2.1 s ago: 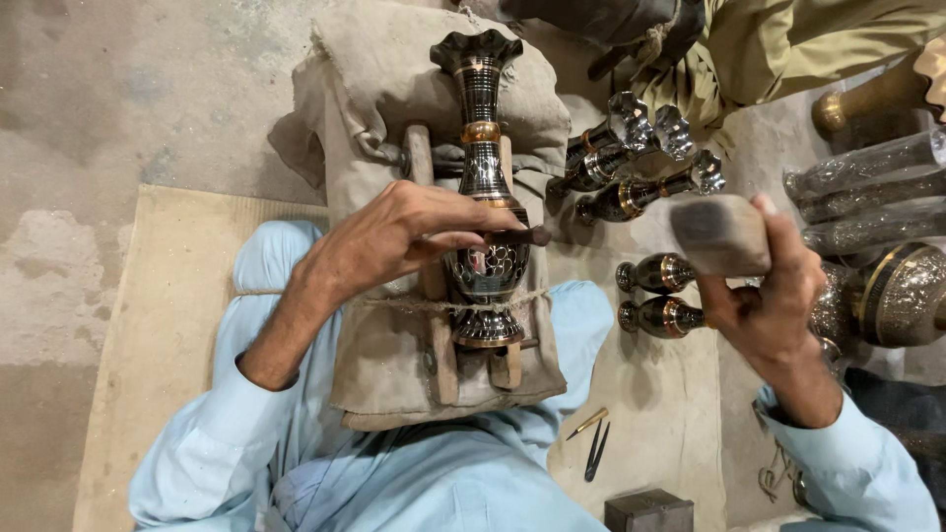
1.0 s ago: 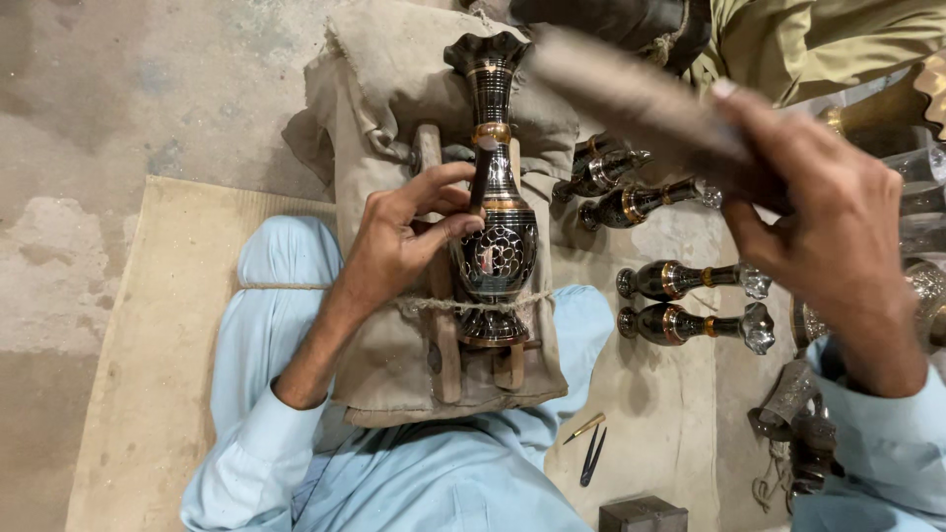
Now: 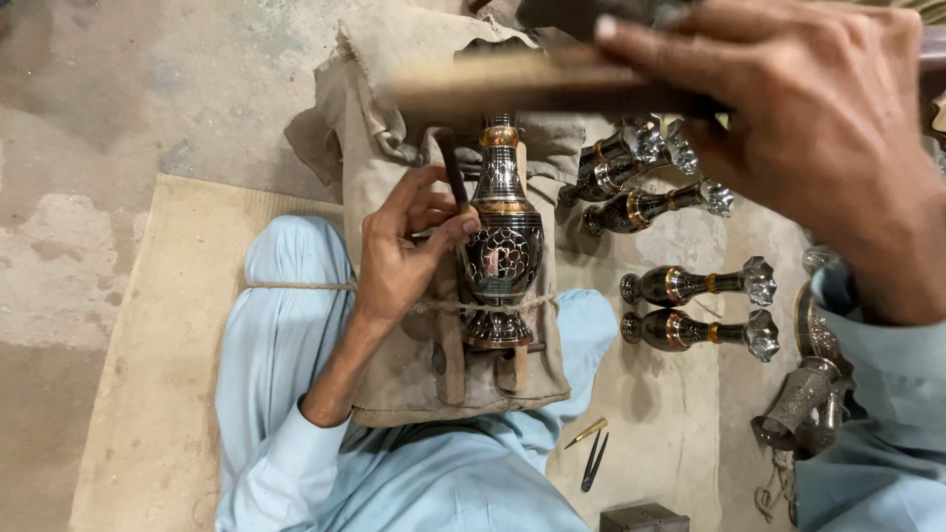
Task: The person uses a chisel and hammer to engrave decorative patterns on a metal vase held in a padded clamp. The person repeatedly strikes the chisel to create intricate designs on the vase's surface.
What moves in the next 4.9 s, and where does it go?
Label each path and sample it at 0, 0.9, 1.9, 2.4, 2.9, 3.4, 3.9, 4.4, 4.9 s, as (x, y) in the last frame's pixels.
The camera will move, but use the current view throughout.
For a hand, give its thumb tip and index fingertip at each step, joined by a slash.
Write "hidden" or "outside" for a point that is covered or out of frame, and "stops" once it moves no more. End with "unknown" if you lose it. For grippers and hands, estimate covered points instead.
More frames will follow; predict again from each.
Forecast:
wooden mallet stick: (665, 86) (583, 33) (713, 105) (689, 125) (657, 165) (661, 215) (673, 196) (660, 157) (624, 95)
small dark metal chisel: (457, 180) (434, 190) (490, 191) (498, 196) (502, 205) (496, 234) (481, 228) (475, 209) (443, 196)
left hand: (466, 217)/(446, 169) (459, 222)/(433, 184) (484, 231)/(491, 174) (482, 229)/(493, 177) (476, 233)/(496, 184) (477, 246)/(495, 220) (471, 242)/(487, 210) (469, 236)/(471, 195) (464, 230)/(444, 190)
right hand: (688, 97)/(637, 32) (627, 77)/(579, 6) (724, 192)/(731, 107) (708, 188)/(703, 116) (702, 192)/(706, 140) (706, 216)/(703, 177) (711, 204)/(704, 163) (691, 160)/(672, 108) (660, 95)/(595, 46)

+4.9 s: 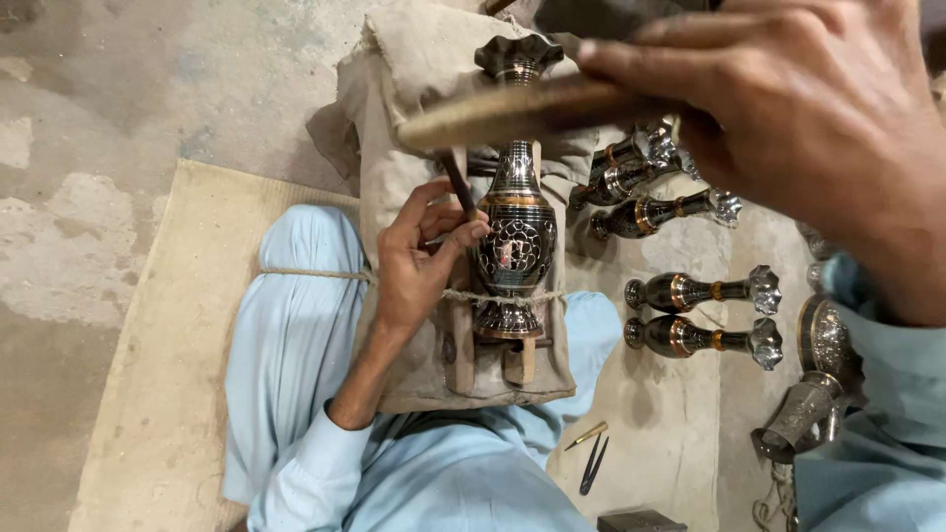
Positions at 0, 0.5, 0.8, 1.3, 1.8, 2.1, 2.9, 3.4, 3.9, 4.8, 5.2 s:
wooden mallet stick: (650, 96) (571, 71) (565, 59) (615, 72) (690, 139) (692, 134) (704, 134) (690, 178) (670, 150) (600, 72) (520, 58)
small dark metal chisel: (461, 192) (437, 201) (435, 199) (473, 188) (483, 190) (487, 194) (489, 201) (502, 220) (482, 212) (434, 201) (430, 200)
left hand: (481, 226)/(462, 186) (465, 225)/(438, 190) (463, 227)/(437, 189) (484, 226)/(469, 177) (489, 229)/(481, 172) (490, 229)/(484, 179) (489, 234)/(487, 184) (482, 243)/(495, 207) (478, 240)/(485, 199) (466, 231)/(437, 194) (464, 231)/(437, 200)
right hand: (686, 97)/(625, 47) (594, 78)/(538, 17) (602, 66)/(544, 29) (661, 105)/(660, 31) (723, 185)/(709, 105) (726, 168)/(709, 73) (728, 182)/(732, 101) (708, 200)/(696, 145) (700, 180)/(670, 129) (582, 62)/(509, 24) (509, 58)/(469, 29)

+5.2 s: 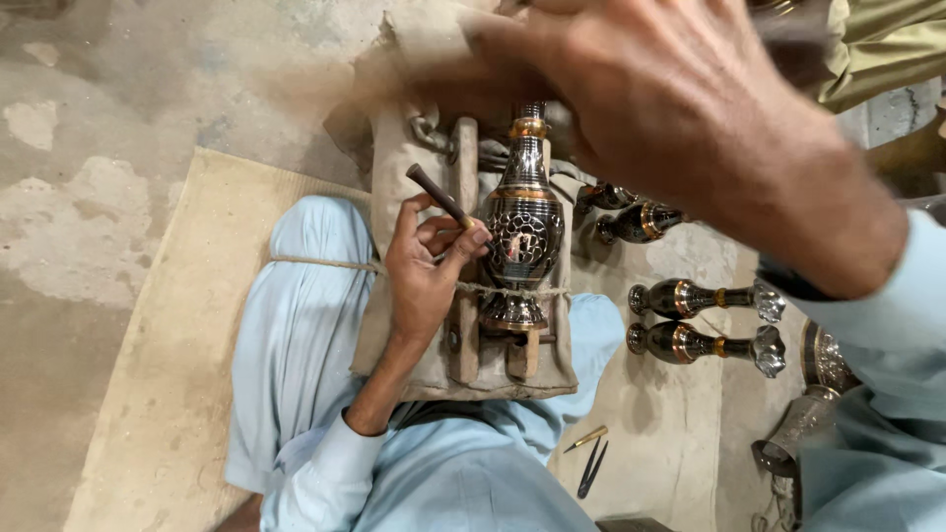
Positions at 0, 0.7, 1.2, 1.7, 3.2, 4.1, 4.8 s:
wooden mallet stick: (547, 66) (618, 92) (652, 76) (641, 118) (668, 126) (637, 114) (646, 124)
small dark metal chisel: (446, 202) (463, 200) (478, 199) (490, 201) (481, 207) (488, 212) (460, 221)
left hand: (478, 234)/(453, 203) (489, 236)/(469, 199) (496, 235)/(478, 188) (497, 237)/(485, 190) (491, 237)/(476, 190) (495, 243)/(489, 197) (483, 245)/(463, 212)
right hand: (537, 65)/(501, 38) (633, 120)/(585, 41) (676, 140)/(633, 51) (687, 160)/(637, 82) (716, 171)/(682, 90) (698, 180)/(652, 107) (654, 151)/(602, 77)

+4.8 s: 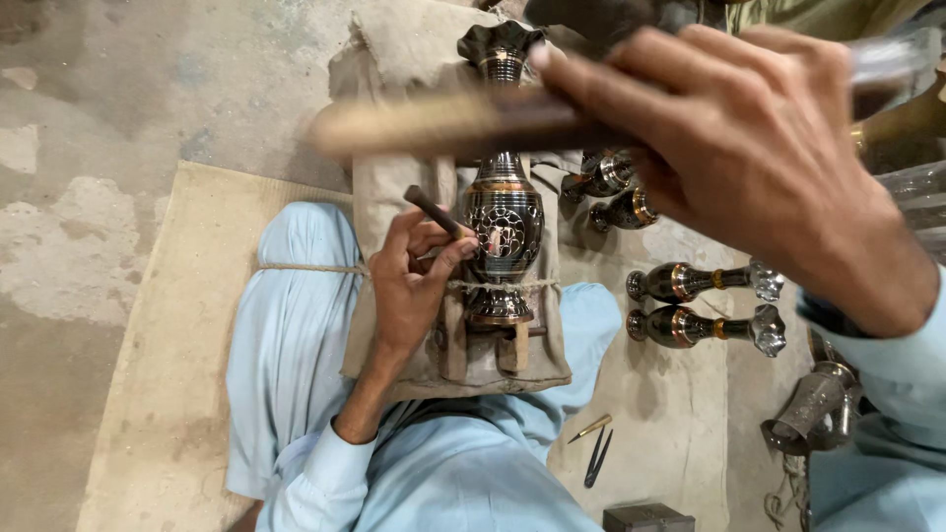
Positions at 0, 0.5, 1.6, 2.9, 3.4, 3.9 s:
wooden mallet stick: (613, 106) (576, 97) (536, 88) (686, 178) (660, 164) (677, 120)
small dark metal chisel: (440, 217) (435, 221) (441, 207) (479, 233) (453, 225) (444, 225)
left hand: (466, 241)/(443, 208) (466, 245)/(438, 217) (468, 236)/(441, 200) (477, 247)/(478, 214) (466, 243)/(449, 208) (468, 246)/(441, 217)
right hand: (625, 134)/(563, 60) (564, 115)/(489, 61) (583, 99)/(509, 57) (689, 176)/(641, 118) (694, 171)/(649, 118) (646, 135)/(574, 75)

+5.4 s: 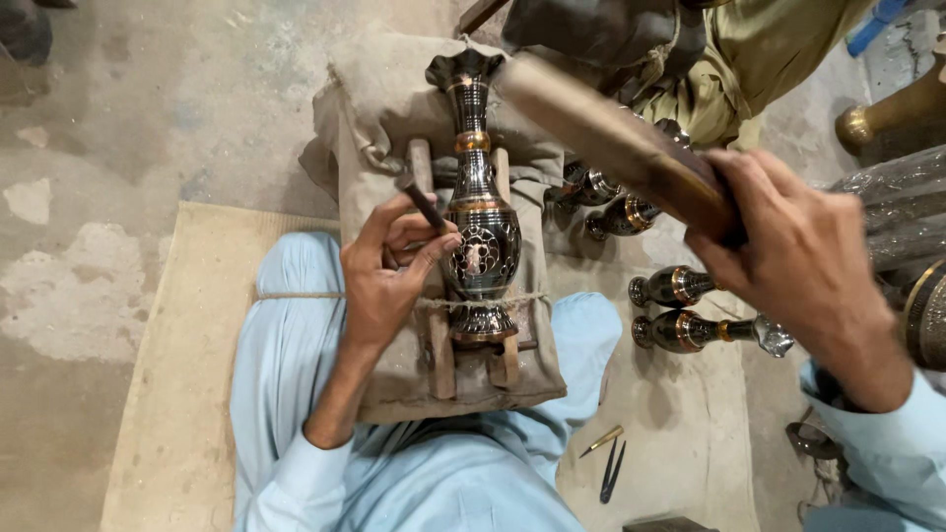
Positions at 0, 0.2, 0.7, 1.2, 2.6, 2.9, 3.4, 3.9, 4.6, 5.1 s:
wooden mallet stick: (658, 170) (627, 217) (677, 204) (644, 222) (661, 246) (688, 252) (636, 254) (644, 145) (529, 168) (536, 178)
small dark metal chisel: (430, 213) (463, 219) (494, 220) (491, 218) (501, 240) (396, 206) (390, 222) (397, 255) (396, 282) (411, 277)
left hand: (450, 242)/(433, 201) (468, 249)/(459, 197) (475, 252)/(493, 203) (479, 248)/(490, 195) (471, 263)/(494, 227) (423, 239)/(402, 194) (422, 259)/(391, 216) (436, 270)/(395, 250) (441, 282)/(395, 268) (446, 278)/(401, 263)
right hand: (692, 219)/(705, 156) (665, 268)/(666, 204) (698, 268)/(720, 191) (693, 265)/(675, 199) (680, 261)/(674, 236) (646, 318)/(672, 260) (589, 327)/(595, 315) (607, 269)/(625, 228) (467, 195)/(488, 176) (479, 195)/(486, 173)

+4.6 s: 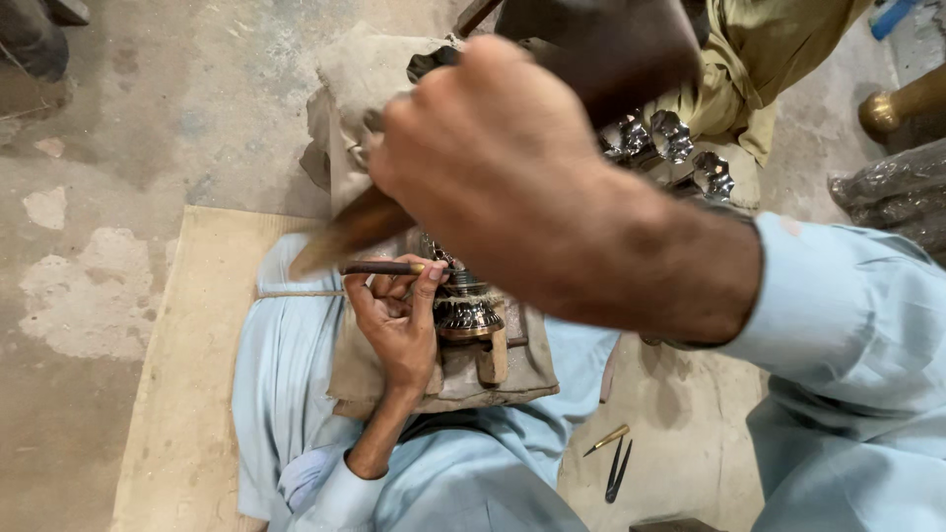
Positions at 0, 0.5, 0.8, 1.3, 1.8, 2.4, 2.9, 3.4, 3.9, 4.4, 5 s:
wooden mallet stick: (503, 148) (513, 159) (509, 163) (571, 155) (576, 174) (554, 171) (552, 170) (615, 190) (590, 195) (595, 206) (623, 292)
small dark metal chisel: (392, 267) (406, 264) (402, 258) (406, 257) (406, 256) (431, 237) (420, 240) (429, 252) (436, 244) (461, 230) (504, 259)
left hand: (435, 267)/(390, 254) (440, 265)/(397, 250) (439, 262)/(404, 240) (444, 260)/(400, 246) (441, 261)/(405, 254) (446, 259)/(423, 224) (443, 259)/(417, 224) (446, 261)/(417, 240) (444, 257)/(423, 231) (460, 254)/(453, 208) (467, 282)/(507, 249)
right hand: (444, 176)/(463, 157) (458, 177)/(464, 156) (461, 169)/(455, 126) (531, 152)/(520, 125) (531, 165)/(530, 140) (607, 172)/(603, 145) (621, 177)/(610, 132) (626, 184)/(618, 158) (619, 193)/(610, 161) (616, 220)/(618, 177) (585, 288)/(605, 274)

